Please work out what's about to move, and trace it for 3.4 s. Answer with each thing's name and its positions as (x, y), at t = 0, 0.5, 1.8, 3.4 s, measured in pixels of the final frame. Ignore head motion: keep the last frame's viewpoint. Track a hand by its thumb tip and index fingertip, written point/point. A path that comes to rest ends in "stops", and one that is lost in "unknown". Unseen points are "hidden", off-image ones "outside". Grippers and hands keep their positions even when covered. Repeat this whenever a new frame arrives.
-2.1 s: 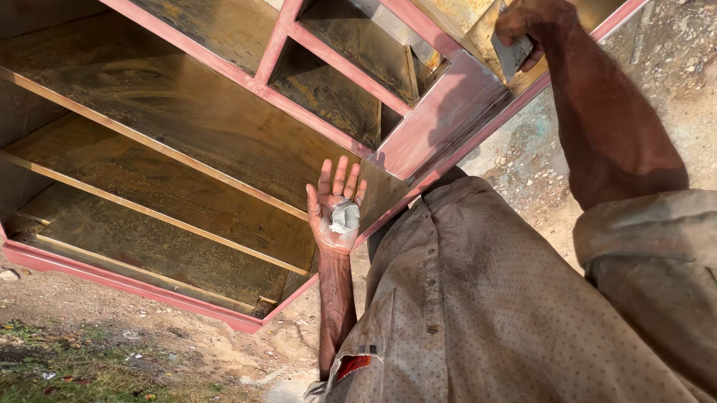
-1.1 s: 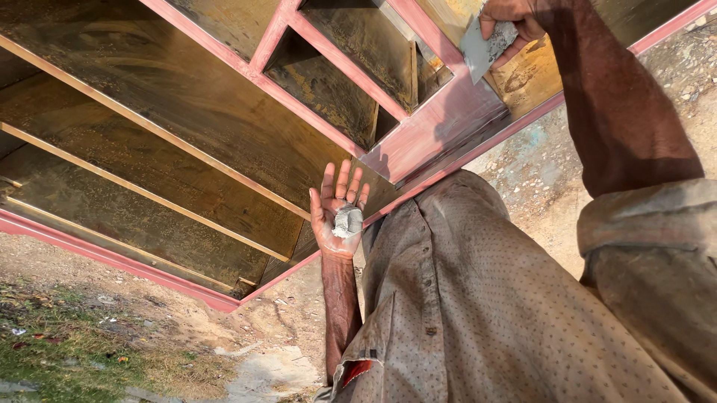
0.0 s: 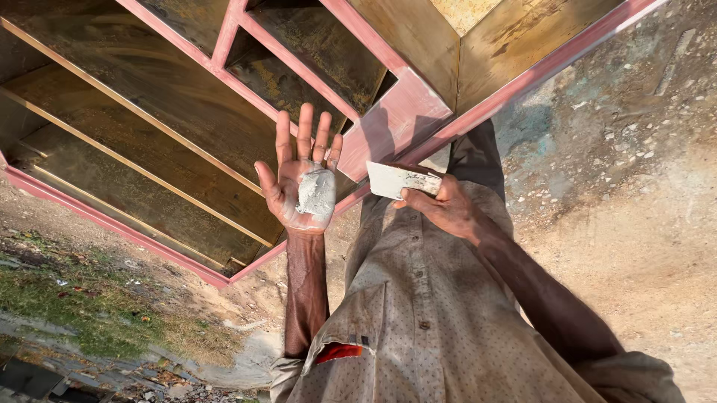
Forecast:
flat metal putty scraper: (403, 181) (346, 175) (336, 241) (343, 137)
lump of grey putty: (316, 193) (321, 212) (336, 228) hidden
left hand: (253, 161)/(283, 110) (256, 211)/(278, 143) (302, 250)/(284, 212) unknown
right hand: (403, 193)/(394, 177) (358, 183)/(333, 161) (362, 232)/(323, 241) (351, 133)/(337, 141)

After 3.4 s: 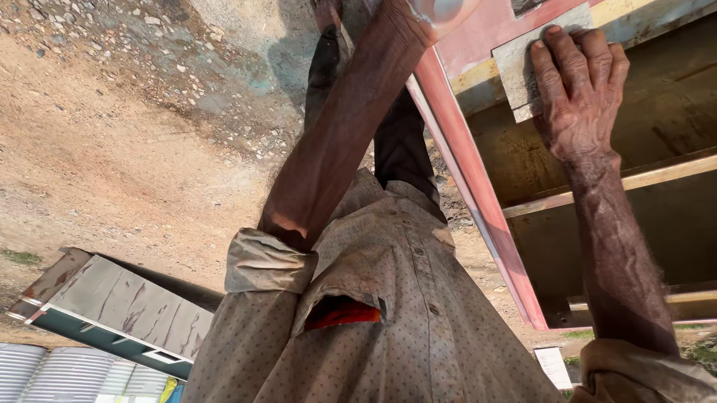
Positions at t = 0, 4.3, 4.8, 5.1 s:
flat metal putty scraper: (541, 62) (608, 30) (604, 24) (628, 70)
right hand: (544, 76)/(540, 52) (623, 51)/(622, 16) (629, 40)/(625, 5) (643, 83)/(640, 56)

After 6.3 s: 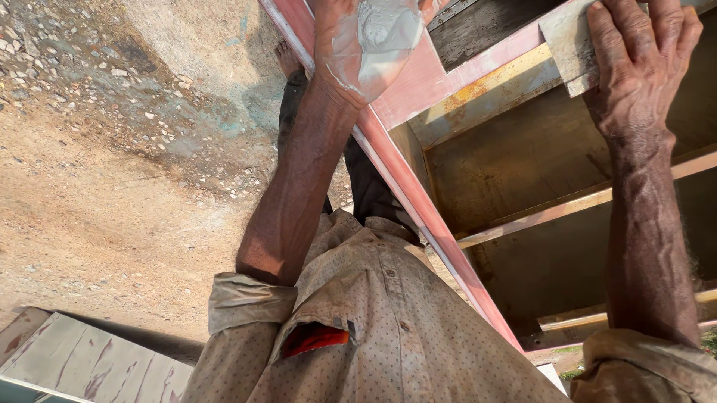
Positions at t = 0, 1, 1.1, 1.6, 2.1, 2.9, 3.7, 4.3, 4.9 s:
flat metal putty scraper: (586, 38) (589, 31) (592, 31) (640, 56) (642, 23) (654, 35) (649, 27) (651, 4) (661, 10)
lump of grey putty: hidden (388, 25) (390, 25) (389, 28) (386, 42) (385, 44) (375, 38) stops
right hand: (605, 56)/(604, 21) (616, 54)/(611, 19) (614, 55)/(613, 23) (660, 85)/(652, 56) (656, 45)/(667, 6) (658, 52)/(667, 21) (661, 47)/(663, 21) (660, 38)/outside (667, 50)/(685, 10)

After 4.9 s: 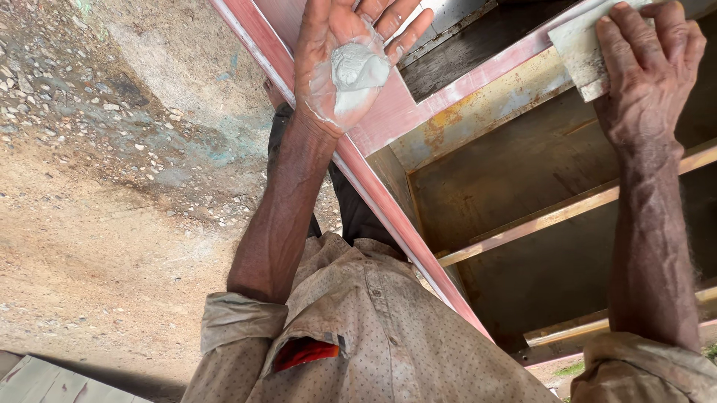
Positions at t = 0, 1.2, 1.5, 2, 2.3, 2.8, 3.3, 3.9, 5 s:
flat metal putty scraper: (597, 43) (575, 74) (674, 29) (566, 51) (515, 89) (461, 192) (466, 182) (616, 41) (610, 40)
lump of grey putty: (358, 69) (360, 65) (363, 64) (370, 57) (382, 55) (392, 92) (446, 109) (391, 80) (409, 81)
left hand: (315, 8)/outside (313, 4)/outside outside (333, 1)/(370, 10) outside outside (483, 40)/outside (370, 5)/outside (393, 14)/outside
right hand: (606, 75)/(616, 42) (597, 83)/(599, 56) (677, 30)/(706, 16) (549, 65)/(580, 66) (500, 103)/(511, 83) (455, 191)/(453, 162) (465, 188)/(464, 158) (629, 69)/(642, 27) (627, 61)/(636, 23)

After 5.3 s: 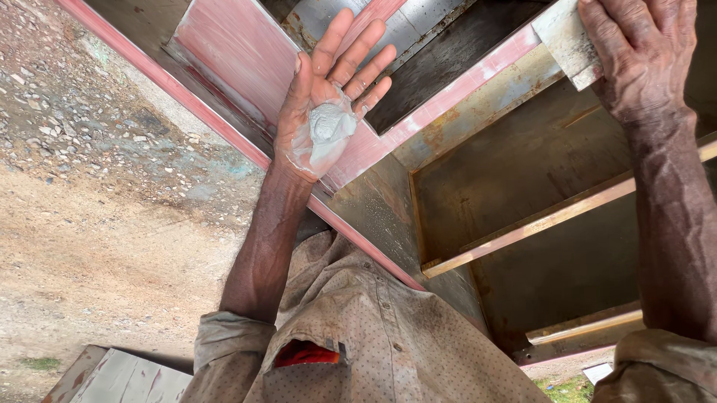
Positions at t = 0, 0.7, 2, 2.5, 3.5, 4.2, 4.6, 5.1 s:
flat metal putty scraper: (576, 36) (569, 35) (607, 34) (592, 39) (583, 34) (570, 123) (453, 183) (430, 135)
lump of grey putty: (330, 125) (327, 127) (333, 128) (339, 125) (337, 131) (402, 126) (421, 123) (347, 134)
left hand: (295, 68)/(342, 29) (291, 70)/(342, 28) (303, 60)/(358, 21) (302, 58)/(358, 21) (293, 67)/(353, 26) (363, 61)/(405, 8) (359, 52)/outside (290, 74)/(339, 22)
right hand: (605, 51)/(596, 15) (598, 58)/(593, 24) (606, 58)/(613, 27) (603, 44)/(595, 18) (607, 48)/(601, 14) (569, 124)/(575, 93) (440, 200)/(449, 164) (449, 150)/(426, 118)

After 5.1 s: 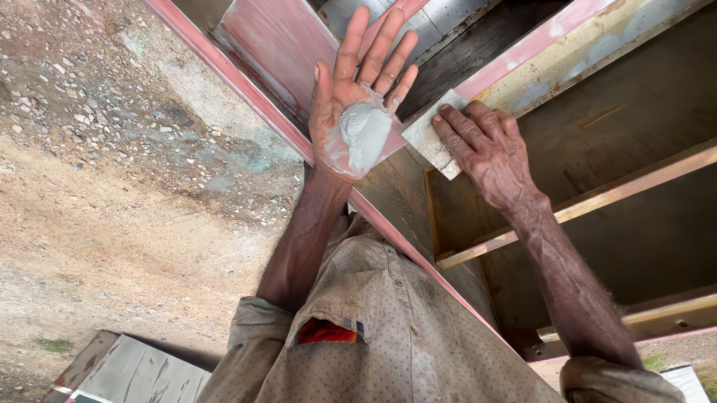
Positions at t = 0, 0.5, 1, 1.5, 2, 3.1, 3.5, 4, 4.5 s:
flat metal putty scraper: (440, 134) (539, 52) (477, 167) (463, 211) (561, 71) (555, 36) (560, 30) (567, 30) (560, 24)
lump of grey putty: (364, 128) (334, 146) (414, 152) (451, 138) (268, 162) (247, 162) stops
left hand: (314, 69)/(360, 24) (285, 94)/(331, 47) (371, 82)/(423, 41) (482, 70)/(497, 6) (208, 109)/(254, 58) (181, 117)/(240, 66) (174, 117)/(237, 63) (178, 118)/(240, 65) (173, 119)/(236, 64)
right hand: (458, 149)/(437, 118) (554, 83)/(546, 44) (486, 182)/(491, 156) (455, 219)/(448, 196) (562, 89)/(579, 52) (587, 63)/(579, 20) (587, 64)/(585, 15) (599, 69)/(595, 17) (590, 58)/(586, 13)

